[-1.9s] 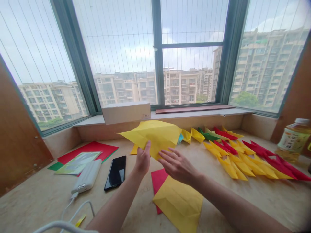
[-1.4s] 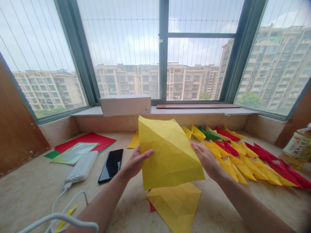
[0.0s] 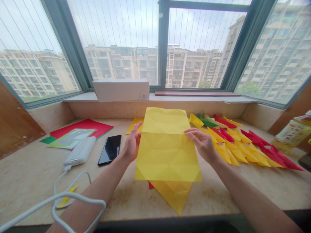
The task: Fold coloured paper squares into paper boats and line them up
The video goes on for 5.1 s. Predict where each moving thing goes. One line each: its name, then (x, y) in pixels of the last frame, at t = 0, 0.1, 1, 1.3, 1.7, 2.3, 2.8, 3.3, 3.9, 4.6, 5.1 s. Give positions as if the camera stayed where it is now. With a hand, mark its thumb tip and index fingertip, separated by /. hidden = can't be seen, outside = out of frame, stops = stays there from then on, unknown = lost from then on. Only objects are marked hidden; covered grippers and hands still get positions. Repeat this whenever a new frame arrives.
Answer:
creased yellow paper sheet: (167, 144) (169, 143) (167, 164) (166, 154) (170, 153) (171, 160) (164, 169) (171, 169) (175, 172) (169, 147) (171, 143)
left hand: (142, 126)/(146, 123) (152, 133)/(151, 125) (156, 139)/(157, 133) (154, 135)/(155, 132) (158, 142)/(154, 130) (157, 142)/(161, 140) (152, 134)/(157, 133) (157, 142)/(158, 131) (155, 142)/(160, 136) (156, 139)/(158, 131) (155, 138)/(155, 129)
right hand: (189, 134)/(185, 136) (189, 134)/(186, 131) (188, 133)/(183, 129) (184, 142)/(177, 134) (185, 139)/(179, 133) (186, 138)/(182, 132) (185, 147)/(178, 144) (184, 143)/(178, 136) (190, 144)/(183, 140) (189, 136)/(183, 128) (187, 139)/(181, 131)

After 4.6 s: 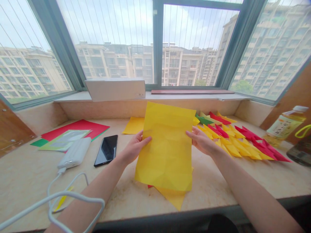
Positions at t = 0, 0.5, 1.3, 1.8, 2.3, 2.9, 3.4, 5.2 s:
creased yellow paper sheet: (166, 146) (168, 142) (169, 150) (169, 141) (167, 142) (168, 143) (166, 141) (167, 153)
left hand: (153, 138)/(155, 130) (152, 137)/(152, 128) (151, 141)/(152, 139) (155, 140)/(155, 129) (155, 139)/(156, 132) (156, 138)/(156, 132) (153, 135)/(148, 125) (159, 141)/(162, 136)

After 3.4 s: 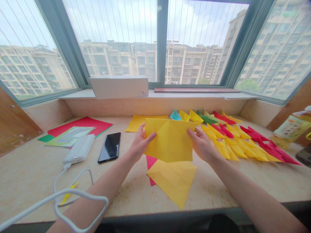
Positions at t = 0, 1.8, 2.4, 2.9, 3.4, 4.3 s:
creased yellow paper sheet: (169, 139) (170, 151) (161, 158) (161, 161) (160, 150) (165, 155)
left hand: (156, 132)/(151, 123) (162, 139)/(165, 134) (163, 140)/(164, 141) (169, 147)/(169, 144) (160, 137)/(158, 134) (168, 151)/(163, 128)

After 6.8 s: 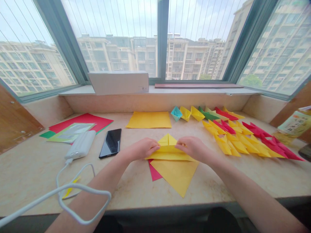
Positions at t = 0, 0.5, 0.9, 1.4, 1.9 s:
right hand: (177, 146)/(178, 149) (175, 146)/(171, 145) (174, 144)/(171, 143) (177, 150)/(175, 150) (178, 146)/(173, 145)

